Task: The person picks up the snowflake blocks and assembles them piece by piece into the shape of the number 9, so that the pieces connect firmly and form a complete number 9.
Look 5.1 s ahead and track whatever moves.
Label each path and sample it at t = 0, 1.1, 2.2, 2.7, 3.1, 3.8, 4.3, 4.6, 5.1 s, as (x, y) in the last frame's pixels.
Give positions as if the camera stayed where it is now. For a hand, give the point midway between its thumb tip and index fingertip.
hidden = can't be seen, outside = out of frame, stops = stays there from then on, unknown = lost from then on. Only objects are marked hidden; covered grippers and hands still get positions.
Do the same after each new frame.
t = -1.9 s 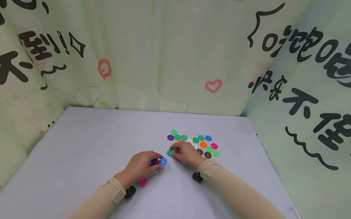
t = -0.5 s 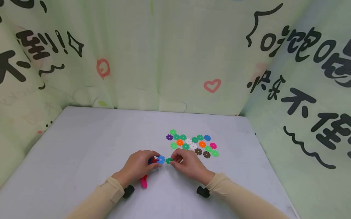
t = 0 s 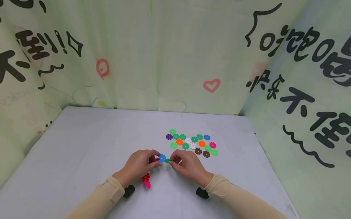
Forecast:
multicolored snowflake block chain: (152, 162) (151, 163) (149, 175) stops
brown snowflake block: (206, 154) (206, 154) (206, 154) (206, 154) (206, 153) (206, 155) (190, 158) (172, 160) (169, 161)
right hand: (175, 162) (173, 161) (190, 157) (209, 155) (211, 154) (211, 155) (195, 156) (179, 158) (175, 158)

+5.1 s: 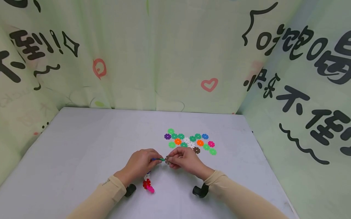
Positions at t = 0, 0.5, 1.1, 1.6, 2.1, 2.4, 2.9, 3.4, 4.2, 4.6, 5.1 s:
brown snowflake block: (197, 150) (197, 150) (197, 150) (197, 150) (197, 150) (197, 150) (196, 150) (197, 150) (168, 161) stops
right hand: (174, 157) (173, 157) (172, 157) (172, 157) (177, 157) (193, 152) (202, 150) (203, 151) (176, 162) stops

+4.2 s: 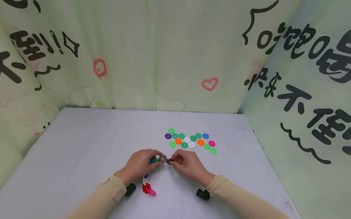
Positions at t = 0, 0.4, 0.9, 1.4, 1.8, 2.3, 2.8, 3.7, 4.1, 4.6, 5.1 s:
brown snowflake block: (163, 159) (163, 158) (163, 159) (161, 157) (158, 156) (157, 156) (157, 157) (155, 158) (153, 158) hidden hidden
brown snowflake block: (169, 161) (168, 161) (167, 161) (166, 160) (164, 157) stops
white snowflake block: (192, 145) (192, 145) (192, 145) (192, 145) (192, 145) (192, 145) (192, 145) (185, 153) (169, 159) stops
right hand: (176, 161) (175, 161) (174, 162) (172, 161) (182, 157) (196, 145) (196, 145) (188, 152) (175, 159) stops

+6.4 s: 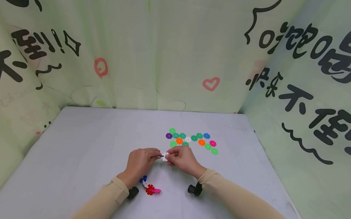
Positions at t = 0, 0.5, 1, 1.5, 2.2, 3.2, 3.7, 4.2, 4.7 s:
dark green snowflake block: (185, 144) (185, 144) (185, 144) (185, 144) (186, 146) (168, 158) stops
right hand: (171, 156) (171, 155) (174, 155) (192, 145) (191, 145) (175, 159) (174, 158) stops

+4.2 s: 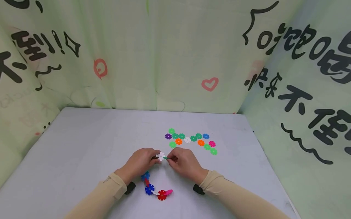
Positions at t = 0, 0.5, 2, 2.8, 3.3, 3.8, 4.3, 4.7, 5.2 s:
orange snowflake block: (179, 142) (179, 142) (179, 142) (181, 144) (177, 150) (167, 157) stops
right hand: (172, 159) (171, 159) (184, 142) (186, 144) (183, 148) (174, 155) stops

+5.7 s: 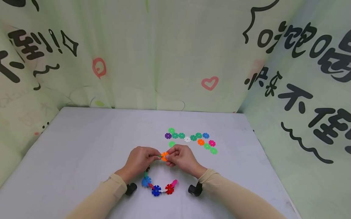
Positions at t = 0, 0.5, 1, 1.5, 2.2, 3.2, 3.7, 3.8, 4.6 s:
light green snowflake block: (172, 144) (172, 144) (172, 144) (173, 146) (172, 156) (167, 158) stops
right hand: (172, 155) (172, 155) (181, 143) (178, 145) (178, 156) (173, 158) (173, 158) (173, 158) (173, 161)

